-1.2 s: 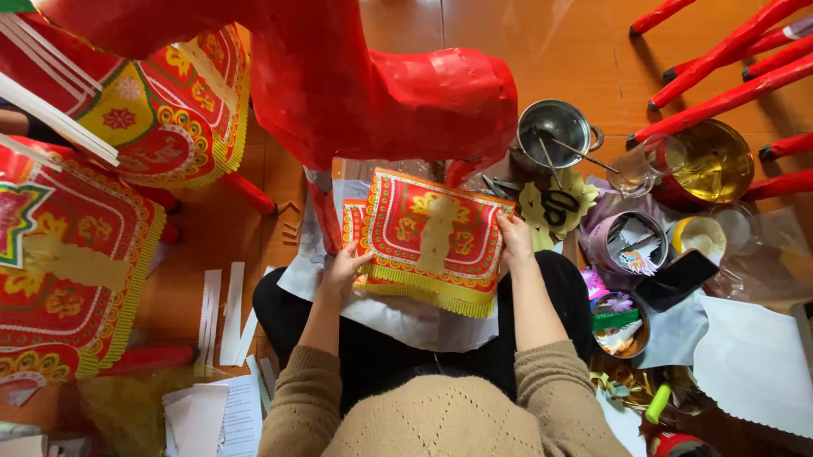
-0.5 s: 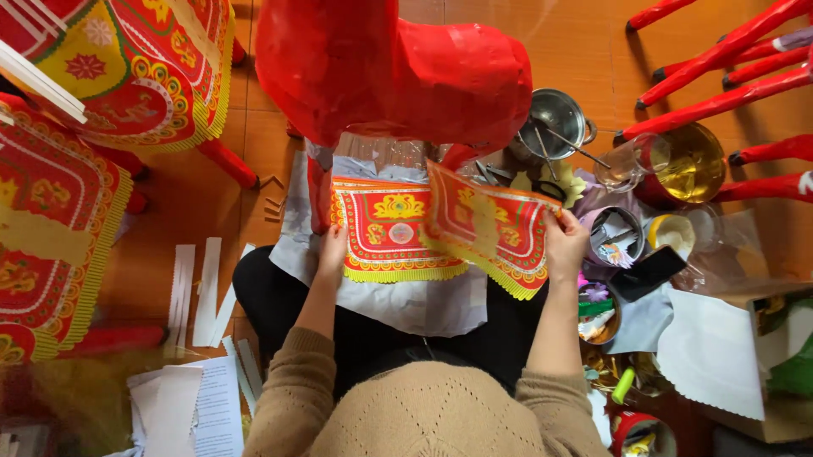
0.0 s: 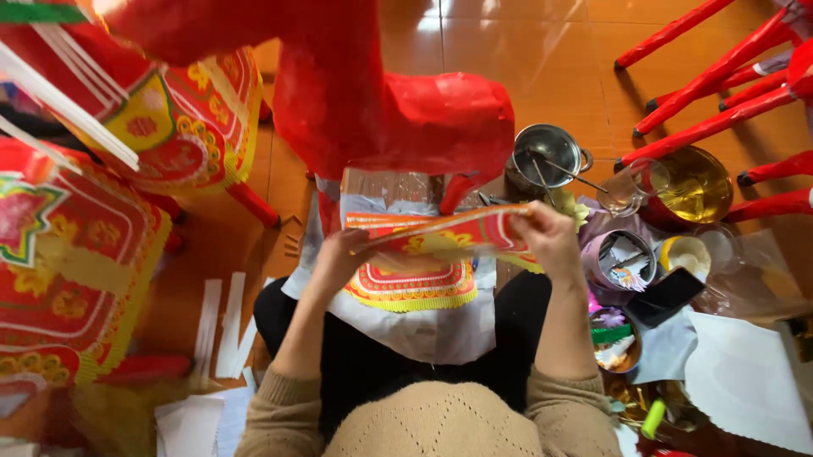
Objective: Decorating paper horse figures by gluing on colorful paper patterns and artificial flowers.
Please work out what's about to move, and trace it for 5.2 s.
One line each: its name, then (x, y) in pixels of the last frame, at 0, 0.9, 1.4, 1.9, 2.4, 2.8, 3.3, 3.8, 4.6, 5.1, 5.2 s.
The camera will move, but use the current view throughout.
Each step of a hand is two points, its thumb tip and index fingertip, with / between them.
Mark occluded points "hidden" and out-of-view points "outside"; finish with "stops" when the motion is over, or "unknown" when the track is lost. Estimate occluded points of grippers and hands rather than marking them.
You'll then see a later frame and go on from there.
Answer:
red and gold patterned paper with yellow fringe: (445, 237) (414, 183) (415, 184) (438, 194) (417, 190) (421, 189) (435, 199) (412, 184) (405, 183) stops
left hand: (379, 252)/(375, 244) (337, 167)/(334, 174) (350, 145)/(335, 155) (493, 127)/(479, 100) (330, 209)/(316, 207) (340, 205)/(331, 218) (363, 209)/(352, 204) (328, 176)/(322, 176) (320, 169)/(318, 165) (452, 131)/(455, 118) (470, 116)/(459, 90)
right hand: (505, 224)/(504, 224) (509, 152)/(510, 158) (504, 144)/(508, 155) (501, 151)/(506, 159) (504, 149)/(504, 159) (501, 145)/(502, 158) (503, 147)/(503, 160) (504, 163)/(513, 158) (507, 140)/(510, 146) stops

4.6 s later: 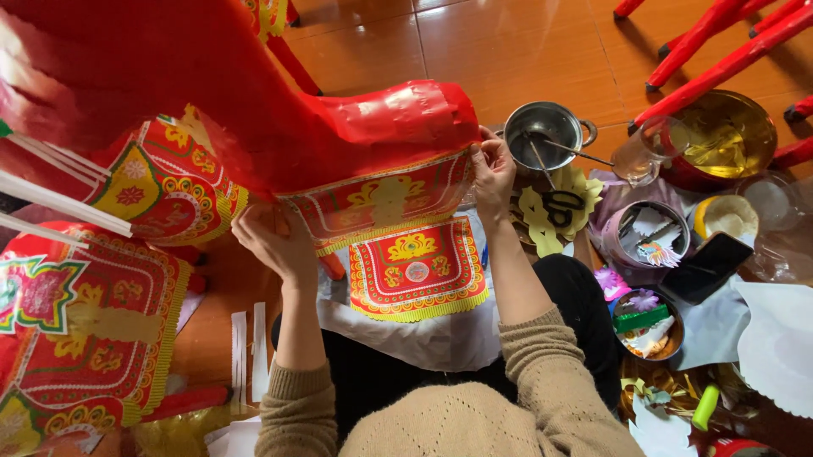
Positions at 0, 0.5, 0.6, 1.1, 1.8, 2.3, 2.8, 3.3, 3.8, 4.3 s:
left hand: (279, 213)/(273, 212) (409, 146)/(408, 133) (423, 128)/(405, 104) (424, 135)/(393, 106) (421, 137)/(392, 112) (429, 154)/(418, 103) (288, 219)/(189, 185) (297, 208)/(192, 150) (293, 209)/(199, 149) (288, 207)/(201, 147)
right hand: (469, 143)/(475, 148) (467, 146)/(472, 152) (466, 145)/(471, 151) (460, 148)/(471, 150) (442, 177)/(448, 159) (456, 173)/(452, 163) (322, 210)/(319, 147) (327, 197)/(332, 132) (375, 209)/(373, 185) (477, 158)/(489, 135)

